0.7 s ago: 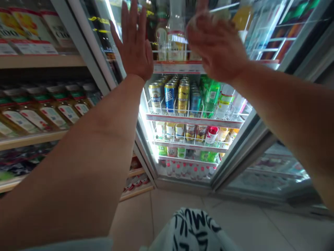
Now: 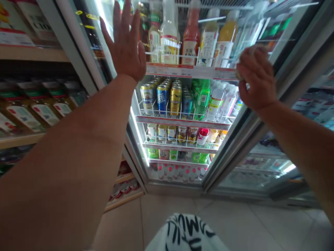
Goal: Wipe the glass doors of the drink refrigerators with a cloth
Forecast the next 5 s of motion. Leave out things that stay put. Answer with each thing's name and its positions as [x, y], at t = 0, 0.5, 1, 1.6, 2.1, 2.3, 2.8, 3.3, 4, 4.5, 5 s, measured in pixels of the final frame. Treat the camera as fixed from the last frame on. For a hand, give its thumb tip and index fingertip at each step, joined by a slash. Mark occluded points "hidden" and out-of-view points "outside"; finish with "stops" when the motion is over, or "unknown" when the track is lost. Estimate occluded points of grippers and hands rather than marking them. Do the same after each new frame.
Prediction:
crumpled beige cloth: [252, 61] [272, 58] [217, 37] [161, 55] [172, 28] [212, 36] [219, 73] [228, 69] [228, 76] [147, 37] [163, 51]
left hand: [142, 43]/[138, 10] [140, 44]/[138, 9] [141, 48]/[137, 10] [141, 44]/[139, 10] [139, 40]/[134, 11] [138, 42]/[134, 11] [138, 45]/[134, 12] [138, 46]/[134, 12] [140, 45]/[134, 11] [139, 47]/[135, 7] [156, 65]/[167, 61]
right hand: [242, 78]/[238, 62] [249, 79]/[251, 58] [201, 73]/[192, 56] [157, 71]/[142, 61] [171, 57]/[156, 36] [195, 66]/[189, 45] [210, 84]/[204, 74] [220, 84]/[213, 73] [215, 87]/[209, 71] [154, 60]/[140, 15] [230, 41]/[239, 10]

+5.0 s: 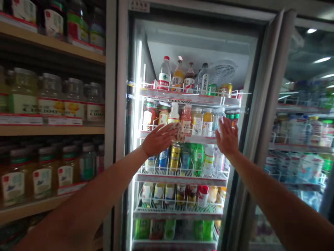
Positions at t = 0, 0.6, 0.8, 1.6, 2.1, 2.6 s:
crumpled beige cloth: [176, 132] [202, 111] [194, 91] [203, 84] [191, 81] [182, 86]
left hand: [171, 139]/[179, 137] [199, 116]/[208, 109] [192, 98]/[200, 89] [201, 88]/[208, 81] [194, 86]/[198, 77] [184, 92]/[190, 79]
right hand: [215, 129]/[215, 117] [218, 109]/[223, 96] [218, 109]/[224, 96] [221, 109]/[223, 95] stops

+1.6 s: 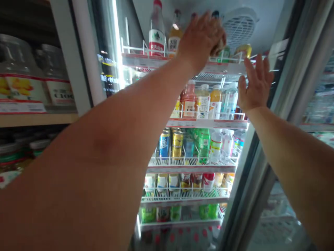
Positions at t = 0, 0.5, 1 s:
crumpled beige cloth: [215, 39] [198, 36] [185, 43]
left hand: [213, 47]/[223, 35] [202, 43]/[208, 29] [188, 54]/[197, 30]

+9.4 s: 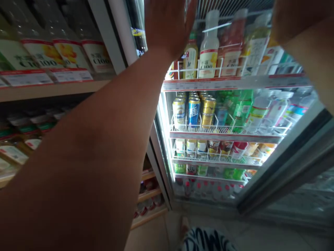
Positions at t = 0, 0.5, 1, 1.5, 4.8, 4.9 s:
left hand: [196, 1]/outside [193, 2]/outside [185, 2]/outside outside unknown

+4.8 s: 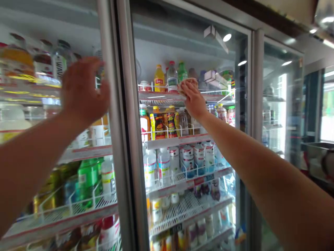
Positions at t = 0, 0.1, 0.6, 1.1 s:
crumpled beige cloth: [187, 86] [183, 84] [211, 90] [230, 103]
left hand: [126, 87]/[123, 70] [146, 96]/[147, 83] [171, 110]/[166, 93] [169, 130]/[160, 114]
right hand: [188, 97]/[180, 84] [182, 98]/[173, 86] [208, 102]/[204, 91] [224, 111]/[224, 100]

